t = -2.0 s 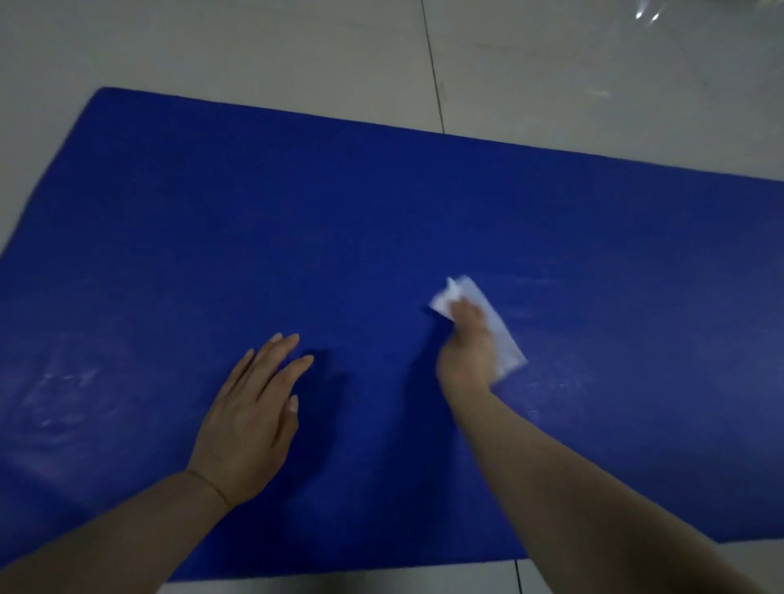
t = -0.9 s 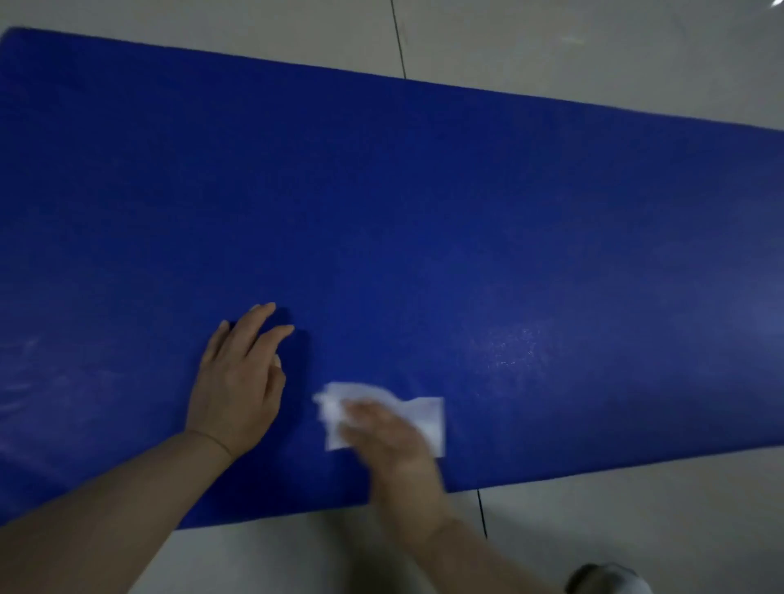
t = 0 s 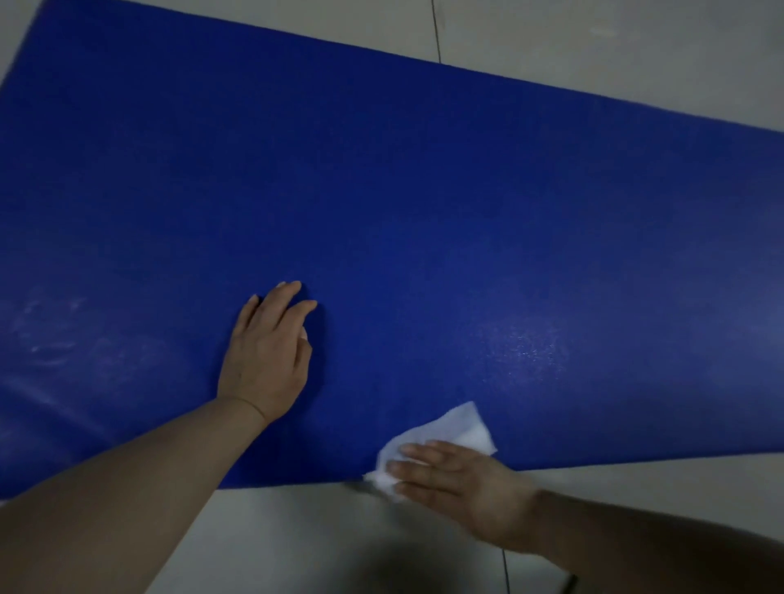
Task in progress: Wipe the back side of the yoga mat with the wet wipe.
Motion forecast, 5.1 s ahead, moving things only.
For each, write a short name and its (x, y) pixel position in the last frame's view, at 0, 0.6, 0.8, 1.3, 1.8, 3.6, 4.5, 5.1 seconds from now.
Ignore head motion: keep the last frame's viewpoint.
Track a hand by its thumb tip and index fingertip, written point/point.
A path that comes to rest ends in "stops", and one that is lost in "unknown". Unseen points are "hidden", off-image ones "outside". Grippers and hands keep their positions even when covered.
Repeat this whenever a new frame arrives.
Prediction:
white wet wipe: (432, 446) (527, 383) (449, 362) (434, 341) (577, 318) hidden (562, 89) (611, 115)
left hand: (295, 329)/(305, 305) (294, 331)/(304, 307) (302, 330)/(307, 309) (354, 294)/(360, 267) (412, 340)/(402, 322) (448, 176)/(433, 165) (448, 178)/(436, 165) (447, 177)/(431, 171)
right hand: (430, 490)/(393, 474) (514, 415)/(491, 373) (425, 392)/(416, 346) (413, 343)/(410, 317) (547, 329)/(545, 296) unknown

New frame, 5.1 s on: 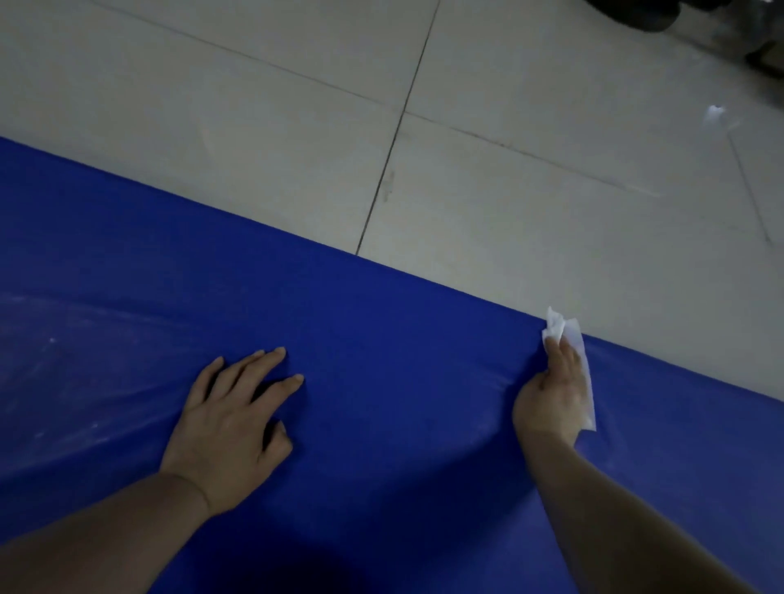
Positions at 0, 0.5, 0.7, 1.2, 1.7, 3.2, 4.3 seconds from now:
white wet wipe: (571, 364) (571, 362) (572, 361) (483, 318) (543, 364) (482, 470) (401, 537)
left hand: (277, 426)/(286, 392) (348, 349)/(341, 299) (346, 361)/(335, 320) (349, 357)/(338, 311) (350, 357)/(337, 307) (345, 427)/(360, 385) (345, 425)/(362, 381)
right hand: (555, 379)/(555, 331) (552, 377)/(556, 333) (553, 372)/(552, 336) (464, 332)/(464, 285) (511, 368)/(561, 319) (489, 534)/(465, 455) outside/(394, 506)

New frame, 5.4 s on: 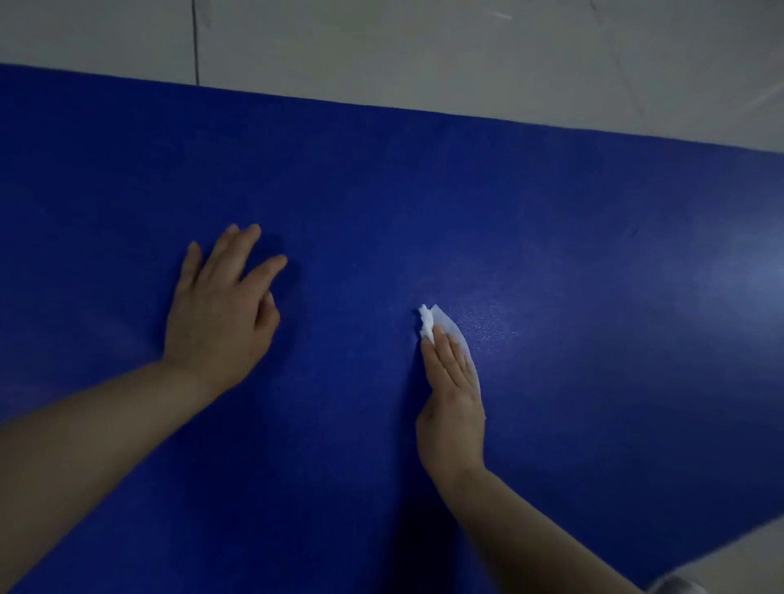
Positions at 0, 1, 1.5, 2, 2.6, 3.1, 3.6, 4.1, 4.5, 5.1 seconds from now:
white wet wipe: (448, 343) (469, 353) (424, 342) (344, 380) (371, 327) (443, 305) (470, 313) (466, 319) (437, 347) (398, 265)
left hand: (262, 293)/(274, 258) (284, 356)/(292, 321) (283, 357)/(292, 321) (284, 358)/(292, 323) (281, 358)/(293, 323) (279, 358)/(292, 324) (277, 357)/(292, 325) (276, 357)/(290, 323) (274, 357)/(280, 326) (271, 356)/(283, 323)
right hand: (436, 400)/(429, 335) (454, 401)/(446, 339) (435, 387)/(404, 327) (338, 430)/(310, 377) (372, 377)/(347, 314) (442, 364)/(437, 286) (473, 380)/(461, 296) (467, 387)/(455, 303) (439, 385)/(409, 315) (411, 342)/(424, 285)

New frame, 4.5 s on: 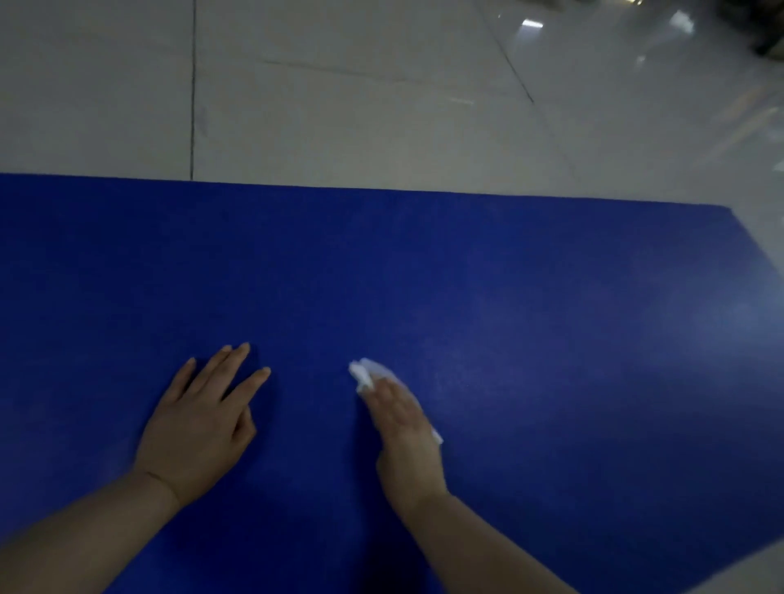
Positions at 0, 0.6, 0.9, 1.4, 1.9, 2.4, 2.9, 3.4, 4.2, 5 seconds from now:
white wet wipe: (390, 389) (357, 319) (332, 430) (313, 560) outside (346, 518) outside (312, 545) (401, 503) outside
left hand: (242, 405)/(252, 378) (240, 405)/(254, 374) (232, 429)/(228, 386) (232, 579)/(207, 530) (218, 577)/(208, 519) (211, 583)/(208, 520) (204, 584)/(203, 522) stops
right hand: (395, 426)/(361, 361) (372, 387)/(380, 335) (333, 467)/(291, 420) outside/(263, 559) outside/(285, 568) (342, 572)/(284, 545) outside (314, 582)/(257, 554) (420, 526)/(369, 509) outside

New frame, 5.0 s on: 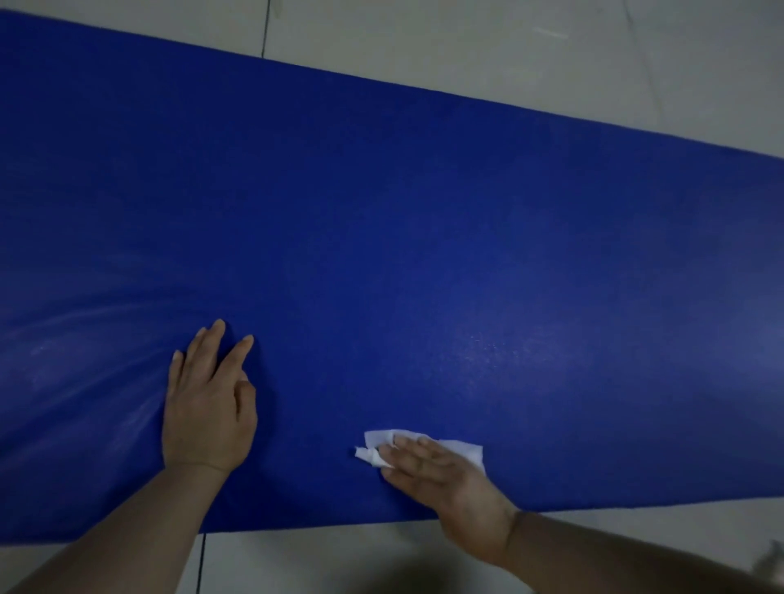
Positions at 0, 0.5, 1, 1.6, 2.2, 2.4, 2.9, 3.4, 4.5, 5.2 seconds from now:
white wet wipe: (418, 452) (415, 355) (414, 296) (451, 110) (541, 130) (544, 131) (558, 133) (552, 152) (512, 180) (522, 197)
left hand: (235, 372)/(240, 341) (252, 377)/(257, 354) (388, 195)/(387, 160) (389, 189)/(377, 173) (387, 174)/(391, 156) (401, 142)/(395, 132) stops

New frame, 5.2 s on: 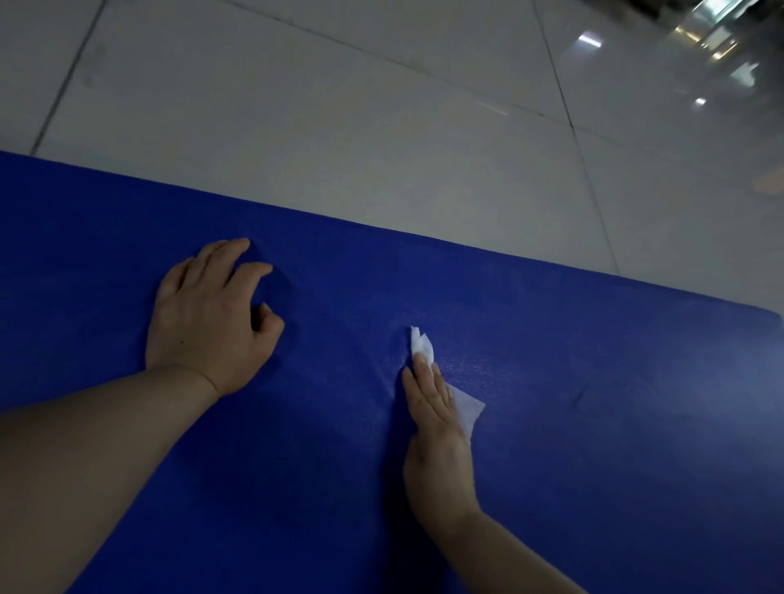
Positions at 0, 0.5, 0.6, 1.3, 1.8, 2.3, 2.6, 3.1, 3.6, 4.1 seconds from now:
white wet wipe: (441, 383) (442, 387) (467, 388) (529, 444) (538, 456) (540, 473) (384, 471) (442, 470) (547, 495) (489, 521)
left hand: (265, 306)/(258, 270) (295, 470)/(287, 418) (291, 471)/(281, 413) (290, 473)/(280, 413) (291, 472)/(282, 410) (287, 478)/(285, 416) (286, 481)/(282, 416) (286, 482)/(284, 415) (283, 480)/(285, 413) (273, 576)/(287, 513)
right hand: (427, 435)/(415, 363) (420, 418)/(406, 356) (451, 416)/(448, 352) (506, 484)/(515, 406) (524, 503)/(503, 420) (521, 509)/(490, 442) (360, 558)/(369, 491) (426, 557)/(444, 521) (532, 553)/(514, 470) (482, 572)/(468, 495)

